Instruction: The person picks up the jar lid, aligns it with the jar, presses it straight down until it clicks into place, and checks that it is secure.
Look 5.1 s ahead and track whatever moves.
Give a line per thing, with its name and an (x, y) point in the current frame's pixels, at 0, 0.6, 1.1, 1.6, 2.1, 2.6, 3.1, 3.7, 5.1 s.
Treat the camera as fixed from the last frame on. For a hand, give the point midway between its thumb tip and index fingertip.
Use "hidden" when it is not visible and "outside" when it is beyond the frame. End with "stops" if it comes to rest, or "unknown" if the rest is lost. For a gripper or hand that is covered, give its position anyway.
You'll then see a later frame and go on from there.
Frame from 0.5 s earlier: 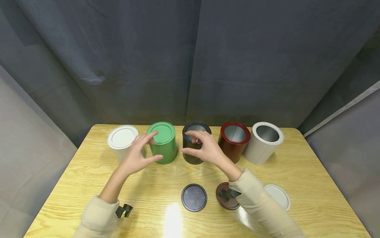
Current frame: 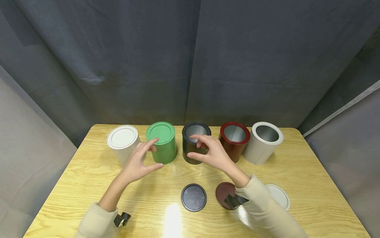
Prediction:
left hand: (167, 151) (170, 156) (170, 163) (173, 167) (181, 173) (185, 179) (190, 184) (191, 187) (193, 192)
right hand: (195, 146) (204, 152) (211, 163) (212, 169) (211, 175) (209, 183) (208, 188) (207, 191) (205, 193)

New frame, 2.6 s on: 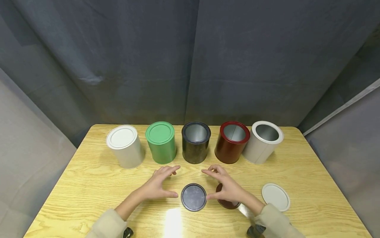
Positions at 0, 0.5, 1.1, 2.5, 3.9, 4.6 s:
left hand: (185, 179) (190, 183) (191, 187) (193, 192) (193, 189) (191, 186)
right hand: (208, 182) (208, 188) (207, 191) (205, 192) (203, 191) (203, 187)

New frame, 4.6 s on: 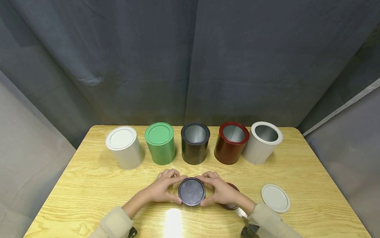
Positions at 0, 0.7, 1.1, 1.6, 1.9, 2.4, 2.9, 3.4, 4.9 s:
black round lid: (192, 192) (192, 189) (192, 188) (192, 187) (193, 185) (193, 181) (194, 174) (195, 167) (197, 151)
left hand: (191, 187) (190, 185) (190, 184) (191, 183) (190, 181) (189, 177) (189, 171) (188, 165) (194, 151)
right hand: (202, 188) (203, 185) (204, 184) (204, 183) (205, 182) (205, 178) (206, 172) (207, 167) (209, 151)

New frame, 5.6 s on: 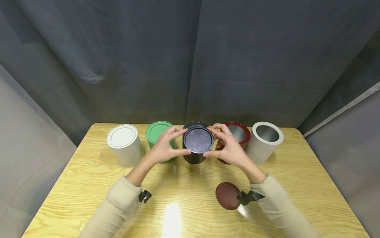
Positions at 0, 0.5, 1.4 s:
black round lid: (198, 140) (199, 135) (199, 128)
left hand: (195, 141) (195, 136) (196, 129)
right hand: (211, 141) (210, 136) (210, 128)

